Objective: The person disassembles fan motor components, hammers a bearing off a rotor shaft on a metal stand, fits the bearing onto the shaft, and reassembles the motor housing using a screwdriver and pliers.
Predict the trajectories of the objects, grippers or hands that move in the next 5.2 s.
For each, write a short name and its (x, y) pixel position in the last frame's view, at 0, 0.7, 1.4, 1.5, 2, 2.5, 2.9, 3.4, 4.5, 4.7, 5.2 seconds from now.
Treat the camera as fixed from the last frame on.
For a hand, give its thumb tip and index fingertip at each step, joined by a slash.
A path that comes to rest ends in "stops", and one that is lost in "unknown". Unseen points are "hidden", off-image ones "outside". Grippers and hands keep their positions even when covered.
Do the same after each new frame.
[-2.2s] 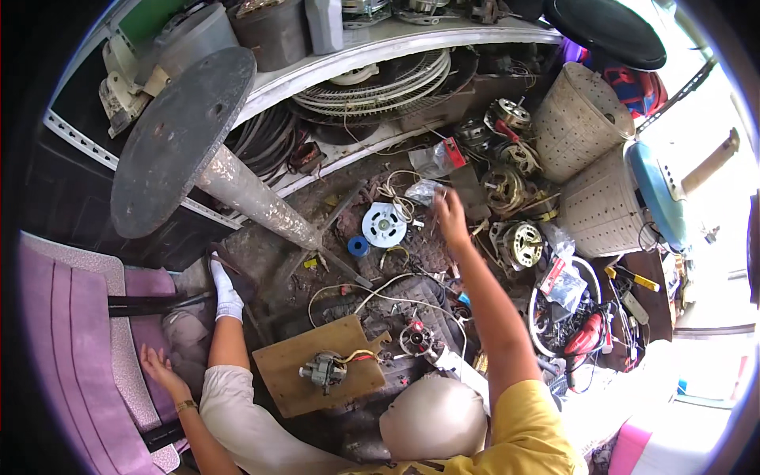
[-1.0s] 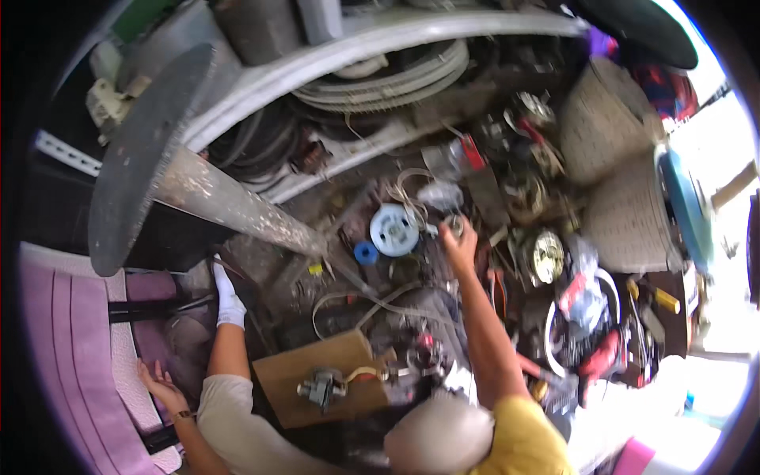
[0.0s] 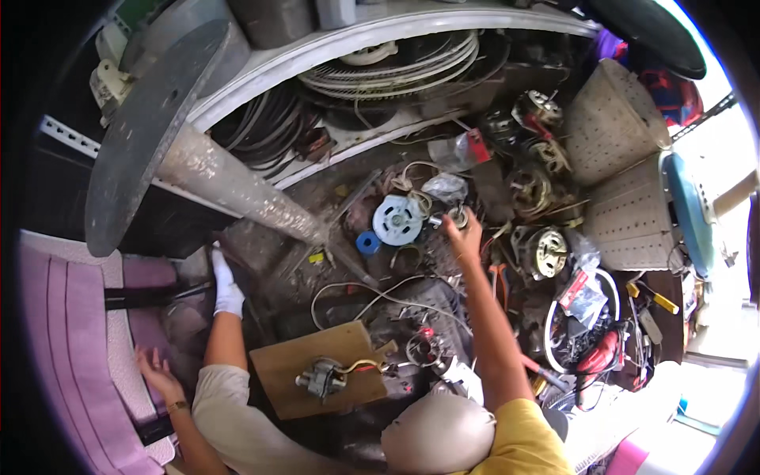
metal rotor with shaft: (458, 218) (575, 218) (527, 143) (576, 208) (443, 248) (431, 317) (435, 318) (330, 265) (378, 217) (398, 215) (400, 246)
left hand: (131, 370)/(129, 361) (134, 365)/(131, 357) (127, 373)/(124, 365) (129, 367)/(125, 358) (328, 326)/(300, 270) (428, 334)/(444, 302) (430, 336)/(447, 304) (331, 280)/(333, 246) (373, 202)/(377, 200) (394, 196)/(396, 197) (406, 227)/(404, 226)
right hand: (427, 218)/(437, 210) (527, 205)/(528, 175) (460, 164)/(484, 141) (498, 193)/(518, 161) (410, 267)/(428, 229) (607, 305)/(544, 243) (590, 302)/(528, 247) (458, 279)/(461, 271) (438, 230)/(436, 224) (435, 224)/(438, 221) (476, 223)/(463, 205)

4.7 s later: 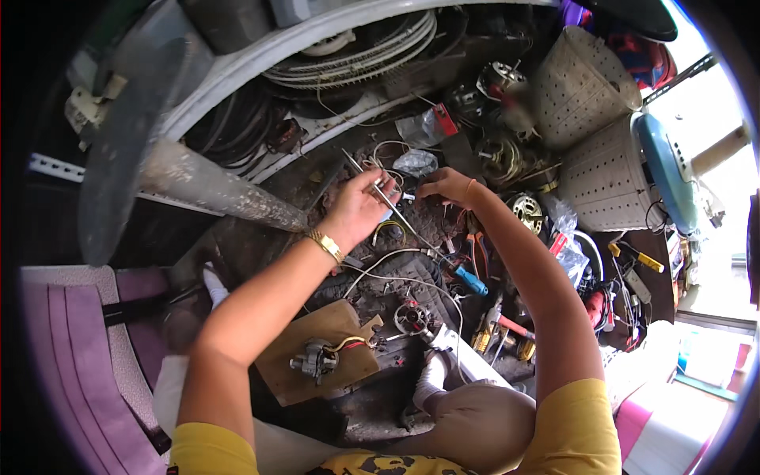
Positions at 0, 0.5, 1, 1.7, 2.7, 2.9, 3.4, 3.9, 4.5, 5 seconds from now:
metal rotor with shaft: (379, 190) (368, 245) (295, 325) (300, 336) (296, 385) (297, 385) (285, 391) (336, 441) (231, 374) (258, 349)
left hand: (373, 173)/(376, 173) (383, 199)/(381, 198) (312, 255)/(316, 255) (304, 269)/(315, 266) (301, 317)/(314, 307) (306, 317)/(323, 305) (302, 313)/(319, 312) (351, 356)/(382, 358) (250, 328)/(266, 331) (296, 329)/(295, 306)
right hand: (417, 197)/(420, 194) (445, 189)/(434, 175) (444, 303)/(427, 276) (402, 349)/(401, 313) (371, 382)/(381, 351) (372, 388)/(380, 356) (344, 408)/(357, 380) (387, 373)/(349, 380) (392, 244)/(393, 237) (387, 228)/(388, 224)

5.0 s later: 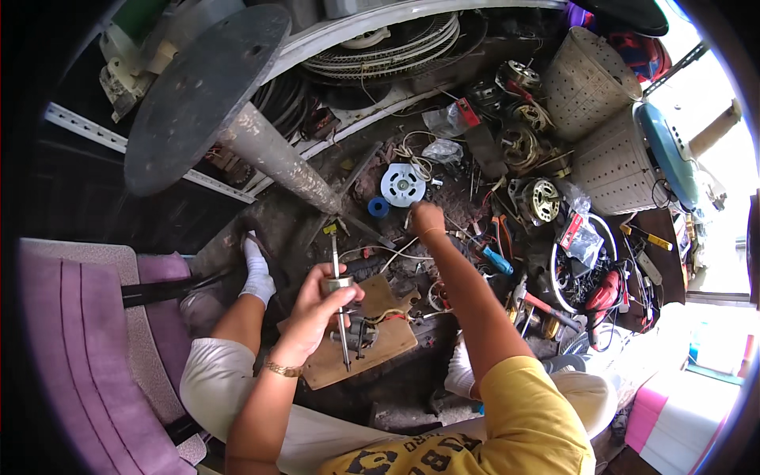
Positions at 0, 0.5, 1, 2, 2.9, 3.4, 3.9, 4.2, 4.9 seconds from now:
metal rotor with shaft: (338, 286) (355, 348) (355, 430) (431, 201) (404, 170) stops
white fan stand with motor housing: outside outside outside outside (491, 330) (491, 337) (492, 342) (487, 343) (499, 333)
blue-handled screwdriver: (496, 260) (496, 260) (496, 260) (496, 260) (496, 260) (496, 260) (496, 260) (496, 260) (513, 251)
left hand: (351, 290)/(346, 270) (375, 346)/(348, 314) (381, 433)/(339, 405) (438, 215)/(414, 199) (441, 287)/(431, 276) (443, 279)/(448, 274) (442, 289)/(446, 276) (426, 300)/(436, 288) (446, 275)/(457, 263)
right hand: (414, 213)/(415, 209) (377, 292)/(374, 277) (391, 439)/(389, 411) (467, 300)/(477, 282) (452, 313)/(455, 295) (461, 320)/(461, 305) (488, 277)/(496, 265) (479, 294)/(483, 280) (517, 263)/(524, 251)

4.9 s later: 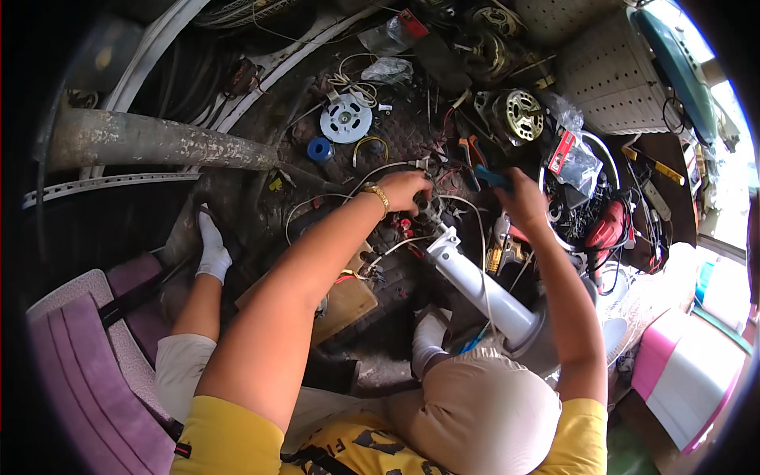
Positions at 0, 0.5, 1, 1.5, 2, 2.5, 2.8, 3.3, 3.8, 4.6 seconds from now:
white fan stand with motor housing: (477, 285) (473, 285) (470, 288) (470, 288) (470, 288) (470, 288) (470, 288) (460, 277) (473, 300) (453, 304)
blue-handled screwdriver: (492, 178) (468, 196) (461, 176) (455, 159) (436, 157) (438, 165) (443, 154) (473, 116) (447, 110) (428, 104)
red-handled claw hammer: (520, 235) (525, 229) (531, 222) (536, 215) (575, 71) (568, 211) (496, 183) stops
left hand: (411, 214)/(422, 198) (416, 216)/(427, 198) (435, 205)/(437, 173) (482, 175)/(470, 174) (463, 178)/(448, 174) (450, 188)/(440, 180) (439, 214)/(444, 173) (423, 214)/(432, 192) (408, 228)/(425, 206) (387, 223)/(393, 212)
right hand: (497, 192)/(505, 177) (463, 203)/(469, 191) (387, 161)/(414, 134) (525, 230)/(528, 218) (526, 118)/(534, 115) (521, 174)/(527, 172) (452, 203)/(470, 151) (450, 117)/(462, 125) (461, 132)/(466, 114) (487, 195)/(494, 177)

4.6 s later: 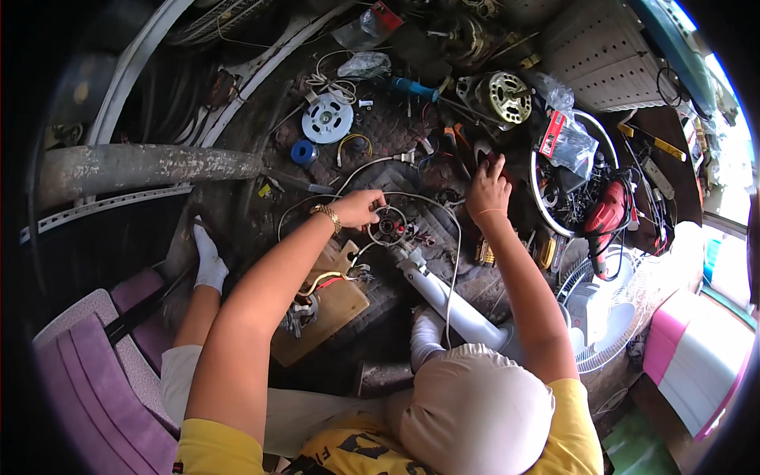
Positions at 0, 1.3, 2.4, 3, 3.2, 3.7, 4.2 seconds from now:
white fan stand with motor housing: (446, 299) (435, 298) (430, 297) (431, 298) (434, 296) stops
orange-handled pliers: (457, 140) (527, 60) (403, 232) (408, 240) (420, 238) (411, 244) (407, 234)
left hand: (375, 221)/(380, 210) (369, 238)/(397, 201) (369, 241)/(397, 206) stops
right hand: (476, 184)/(482, 165) (521, 133)/(517, 96) (421, 253)/(412, 252) (415, 248)/(408, 249) (422, 255)/(403, 254) (414, 263)/(398, 257) (415, 262)/(404, 259)

